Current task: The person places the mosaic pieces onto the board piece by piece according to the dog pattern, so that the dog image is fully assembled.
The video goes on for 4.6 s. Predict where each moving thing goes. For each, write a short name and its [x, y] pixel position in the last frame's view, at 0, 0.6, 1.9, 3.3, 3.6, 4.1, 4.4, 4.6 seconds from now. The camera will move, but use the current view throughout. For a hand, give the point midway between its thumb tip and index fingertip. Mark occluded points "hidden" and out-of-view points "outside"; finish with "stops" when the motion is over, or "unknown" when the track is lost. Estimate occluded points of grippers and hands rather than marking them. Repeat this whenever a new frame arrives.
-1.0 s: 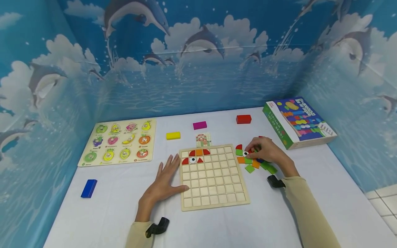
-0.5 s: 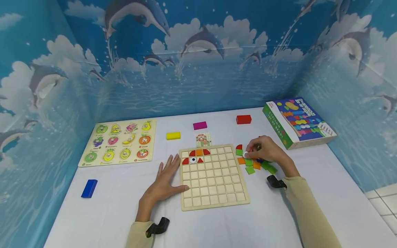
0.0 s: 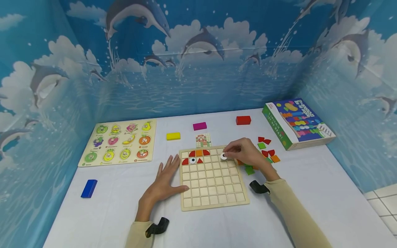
white eye tile with black dot: [223, 156] [208, 159] stops
right hand: [230, 154] [215, 156] [213, 159] [245, 148] [246, 148] [249, 148] [246, 146] [242, 146]

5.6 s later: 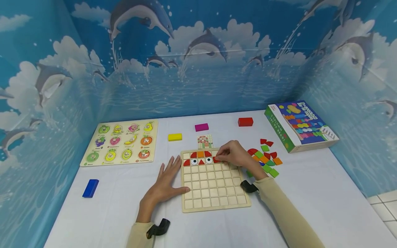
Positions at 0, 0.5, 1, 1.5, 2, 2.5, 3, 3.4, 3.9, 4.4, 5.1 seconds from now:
green square tile: [241, 156] [241, 156] [241, 156] [241, 156] [241, 156] [241, 156] [240, 156] [219, 160] [192, 170] [187, 169] [186, 170]
right hand: [222, 159] [219, 154] [219, 153] [242, 149] [252, 155] [246, 157] [246, 154] [226, 157] [198, 167] [193, 167] [193, 168]

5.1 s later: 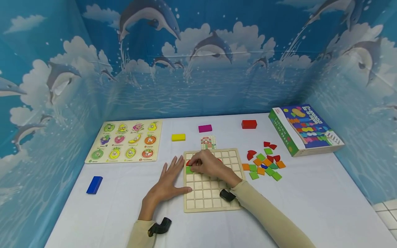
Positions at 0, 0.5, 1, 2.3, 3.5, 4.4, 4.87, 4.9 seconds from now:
red quarter-circle tile: [250, 157] [250, 157] [250, 157] [250, 157] [250, 156] [247, 158] [233, 160] [231, 161]
right hand: [196, 168] [196, 164] [201, 155] [211, 162] [255, 156] [254, 159] [240, 157] [238, 158]

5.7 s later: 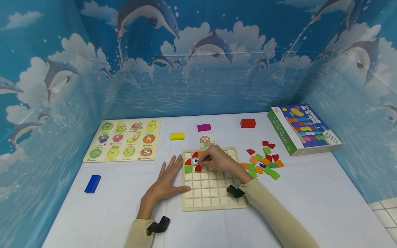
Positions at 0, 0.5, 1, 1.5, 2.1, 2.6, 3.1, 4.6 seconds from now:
red quarter-circle tile: [251, 152] [251, 152] [251, 152] [251, 152] [251, 152] [251, 152] [251, 152] [216, 167]
right hand: [205, 164] [202, 167] [202, 168] [202, 168] [211, 157] [250, 147] [257, 151] [222, 165]

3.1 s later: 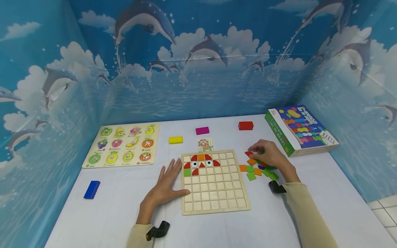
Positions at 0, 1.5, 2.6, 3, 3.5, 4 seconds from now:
red quarter-circle tile: [249, 154] [215, 170] [210, 171] stops
right hand: [255, 153] [220, 167] [213, 170] [214, 169] [215, 171] [229, 159]

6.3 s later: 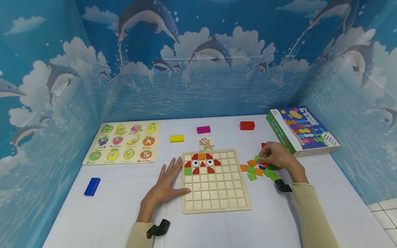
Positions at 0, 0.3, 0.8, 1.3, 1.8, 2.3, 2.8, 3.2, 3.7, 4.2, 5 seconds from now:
green square tile: [257, 159] [256, 157] [227, 164] [219, 169] stops
small red mosaic tile: [264, 145] [264, 145] [264, 145] [264, 145] [264, 145] [264, 145] [264, 144] [264, 144] [265, 144] [253, 147] [220, 162]
right hand: [264, 159] [260, 157] [234, 160] [226, 165] [225, 167] [230, 159] [264, 140] [268, 143] [268, 145] [257, 145] [227, 161]

